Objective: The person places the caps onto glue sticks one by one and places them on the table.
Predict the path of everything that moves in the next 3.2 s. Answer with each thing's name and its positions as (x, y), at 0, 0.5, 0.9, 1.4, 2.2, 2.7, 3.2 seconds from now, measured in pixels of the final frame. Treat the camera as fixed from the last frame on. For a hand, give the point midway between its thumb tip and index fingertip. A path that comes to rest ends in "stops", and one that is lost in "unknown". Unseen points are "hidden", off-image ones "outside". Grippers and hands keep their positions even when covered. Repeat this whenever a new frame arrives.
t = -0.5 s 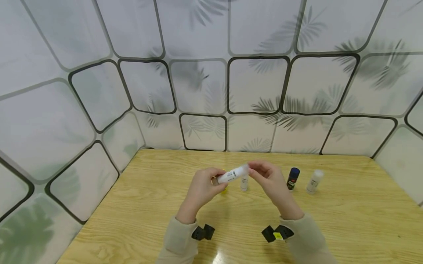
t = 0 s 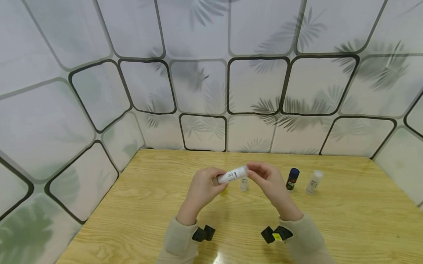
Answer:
white glue stick: (232, 175) (232, 175) (235, 176) (235, 179) (213, 167) (199, 169) (197, 176)
translucent glue stick cap: (243, 171) (243, 171) (243, 171) (241, 174) (216, 161) (199, 163) (196, 171)
left hand: (227, 179) (227, 178) (231, 181) (235, 184) (214, 172) (201, 173) (199, 179)

